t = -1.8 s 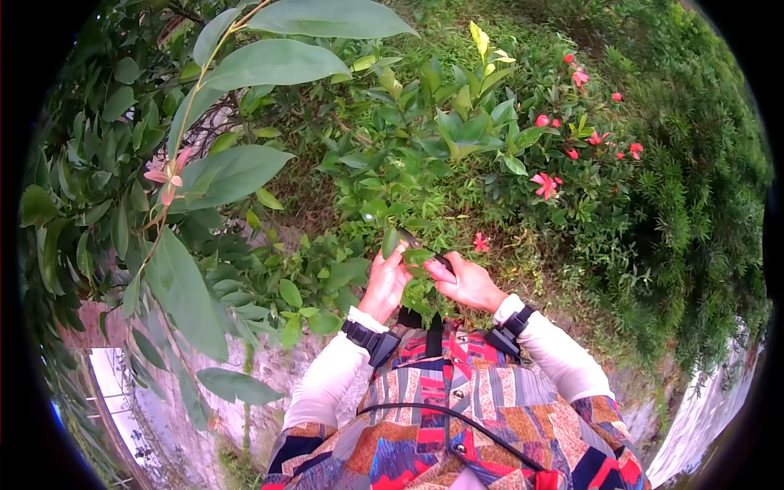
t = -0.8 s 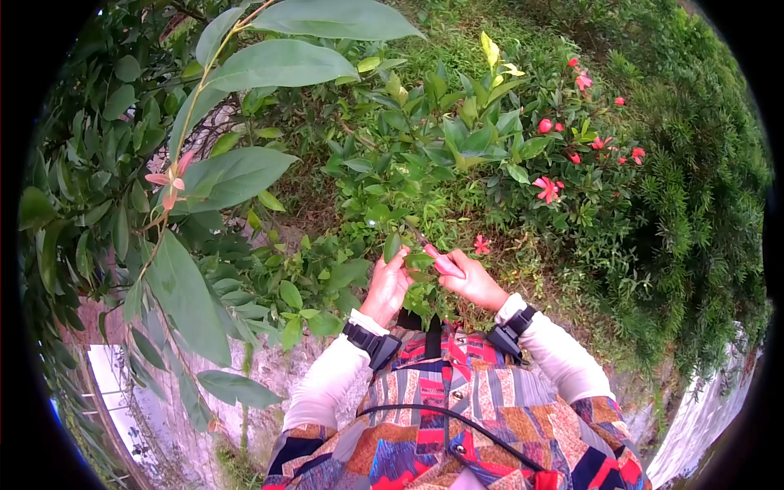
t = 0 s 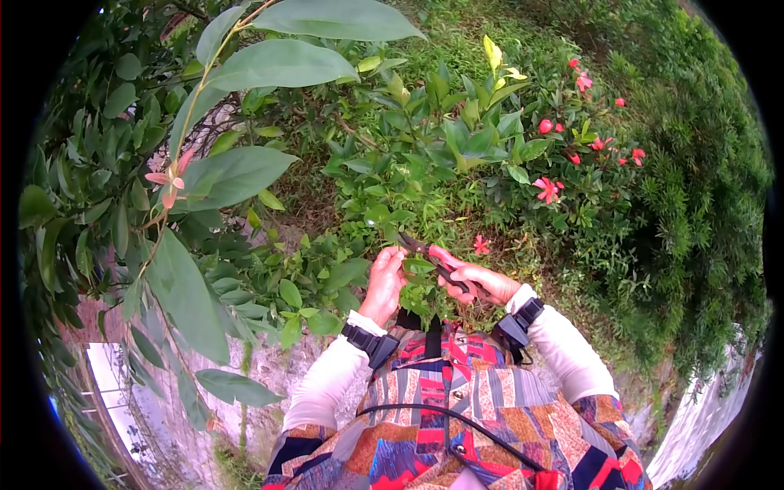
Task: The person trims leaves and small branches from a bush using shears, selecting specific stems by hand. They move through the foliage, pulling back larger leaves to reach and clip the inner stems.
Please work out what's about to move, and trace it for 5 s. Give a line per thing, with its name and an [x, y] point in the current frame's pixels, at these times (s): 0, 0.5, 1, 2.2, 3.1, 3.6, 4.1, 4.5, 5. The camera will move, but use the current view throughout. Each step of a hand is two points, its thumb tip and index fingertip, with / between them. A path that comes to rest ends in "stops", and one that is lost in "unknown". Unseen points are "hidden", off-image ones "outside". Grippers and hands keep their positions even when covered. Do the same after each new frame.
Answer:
pink and black pruning shears: [436, 256] [436, 251] [435, 247] [444, 261] [424, 256] [420, 260] [421, 262] [434, 270] [432, 266]
right hand: [454, 272]/[435, 250] [457, 259]/[434, 241] [455, 256]/[432, 243] [458, 277]/[435, 255] [438, 280]/[442, 266] [438, 280]/[451, 264] [437, 279]/[448, 268] [451, 286]/[460, 271] [451, 285]/[462, 269]

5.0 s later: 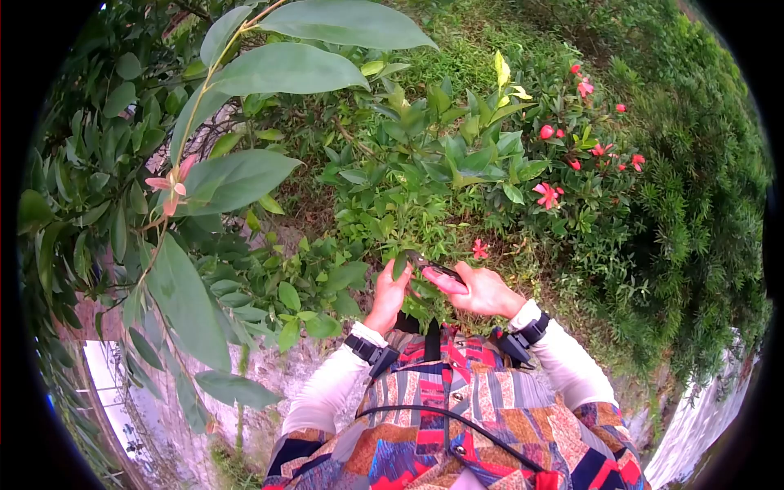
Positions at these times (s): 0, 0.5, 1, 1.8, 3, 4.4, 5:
pink and black pruning shears: [436, 273] [423, 269] [441, 278] [446, 271] [443, 271] [432, 297] [433, 253]
leafy bush branch: [402, 251] [395, 251] [405, 248] [415, 244] [419, 241] [416, 245] [411, 245]
left hand: [409, 262]/[410, 256] [406, 265]/[408, 260] [406, 265]/[412, 263] [408, 253]/[415, 253] [406, 243]/[413, 247] [401, 256]/[405, 257] [407, 256]/[411, 261]
right hand: [455, 292]/[466, 276] [439, 287]/[453, 273] [461, 296]/[471, 278] [468, 290]/[478, 274] [463, 292]/[472, 277] [453, 317]/[453, 295] [448, 262]/[435, 273]

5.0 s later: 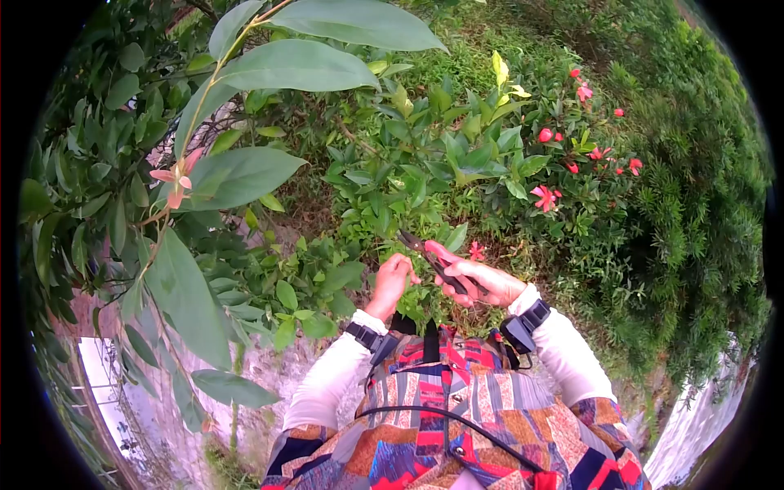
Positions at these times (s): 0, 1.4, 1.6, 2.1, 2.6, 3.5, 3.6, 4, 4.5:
pink and black pruning shears: [435, 255] [429, 251] [427, 251] [425, 263] [468, 239] [433, 241] stops
leafy bush branch: [412, 246] [406, 246] [404, 247] [405, 249] [407, 248] [390, 252] stops
left hand: [407, 257]/[411, 262] [418, 262]/[420, 269] [417, 262]/[419, 271] [411, 262]/[418, 264] [389, 264]/[394, 268] stops
right hand: [449, 263]/[436, 274] [435, 266]/[437, 272] [435, 270]/[430, 272] [444, 289]/[426, 260] [471, 260]/[466, 237] [443, 253]/[455, 233] stops

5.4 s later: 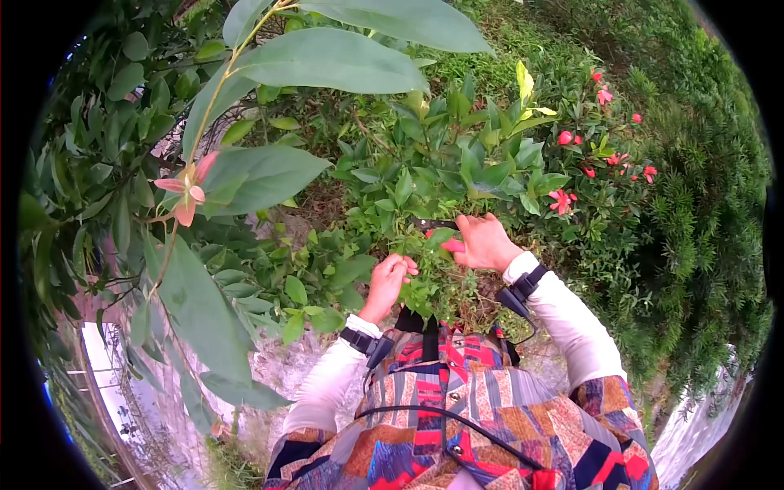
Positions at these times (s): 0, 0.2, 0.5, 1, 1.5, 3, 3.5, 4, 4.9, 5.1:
pink and black pruning shears: [443, 234] [441, 234] [448, 240] [488, 246] [453, 243] [484, 245] [504, 221] [496, 217] [494, 219] [485, 221]
leafy bush branch: [415, 247] [414, 247] [414, 248] [423, 245] [425, 239] [425, 239] [425, 239] [425, 239] [466, 189] [459, 194]
left hand: [403, 259]/[410, 263] [404, 261]/[411, 264] [400, 262]/[408, 264] [401, 258]/[404, 262] [393, 257]/[401, 254] [414, 256]/[420, 260] [417, 249]/[421, 253] [441, 214]/[433, 209] [462, 193]/[466, 202] [457, 198]/[461, 207]
right hand: [458, 248]/[467, 225] [456, 247]/[465, 225] [456, 251]/[467, 236] [492, 268]/[498, 255] [468, 262]/[480, 246] [496, 259]/[498, 245] [507, 240]/[508, 228] [499, 233]/[499, 224] [500, 242]/[508, 225] [492, 237]/[502, 221]

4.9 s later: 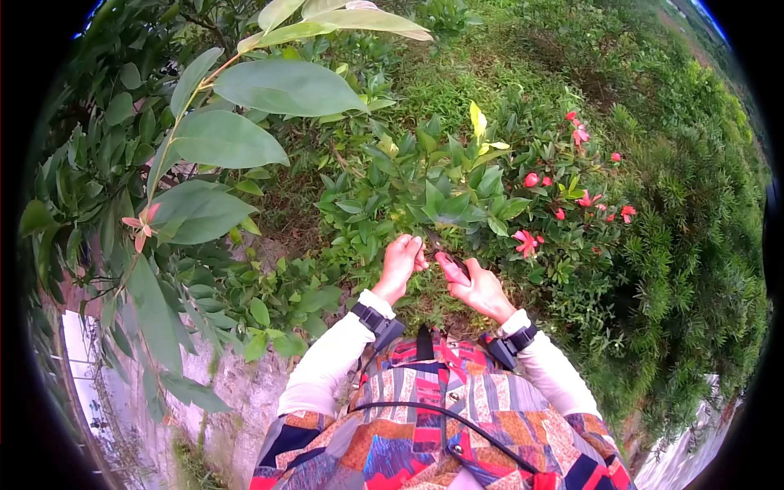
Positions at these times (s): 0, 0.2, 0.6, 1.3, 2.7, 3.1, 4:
pink and black pruning shears: [447, 262] [438, 263] [432, 262] [421, 266] [415, 281] [430, 269] [428, 278]
leafy bush branch: [423, 230] [415, 235] [411, 235] [396, 244] stops
left hand: [418, 234]/[422, 243] [412, 239]/[416, 249] [407, 243]/[411, 251] [393, 253]/[395, 262] [387, 260]/[392, 268] stops
right hand: [450, 285]/[462, 268] [443, 280]/[457, 263] [435, 279]/[449, 267] [422, 282]/[431, 272] [427, 303]/[432, 281] [433, 281]/[441, 263] [436, 271]/[424, 288]

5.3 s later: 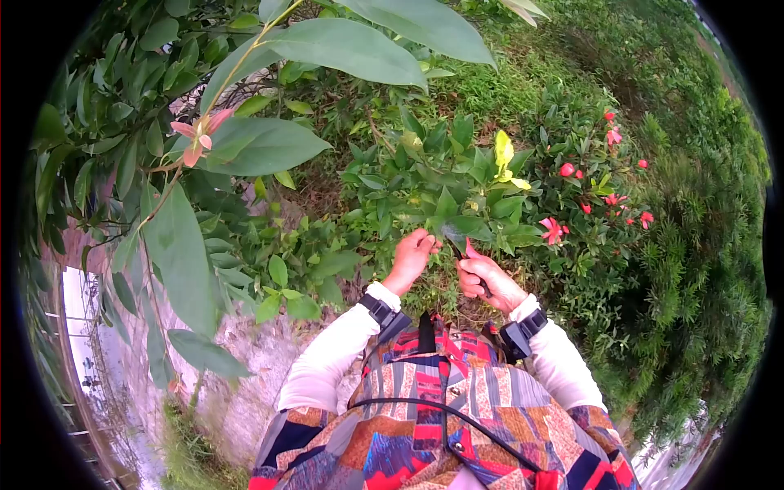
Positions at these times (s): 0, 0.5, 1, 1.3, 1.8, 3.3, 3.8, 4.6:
pink and black pruning shears: [467, 255] [474, 258] [465, 261] [470, 260] [490, 274] [501, 255] [495, 244] [490, 244]
leafy bush branch: [440, 224] [440, 226] [432, 228] [432, 227] [438, 221] [459, 225] [453, 231] [457, 236]
left hand: [431, 235]/[436, 235] [428, 237]/[434, 236] [423, 240]/[425, 245] [421, 237]/[425, 241] [426, 231]/[429, 238] [449, 241]/[453, 227] [447, 244]/[447, 241] [448, 251]/[450, 248]
right hand: [465, 256]/[462, 258] [479, 253]/[466, 268] [458, 245]/[455, 256] [471, 258]/[463, 268] [499, 290]/[481, 279] [498, 279]/[508, 264] [505, 265]/[521, 256] [498, 260]/[515, 252]

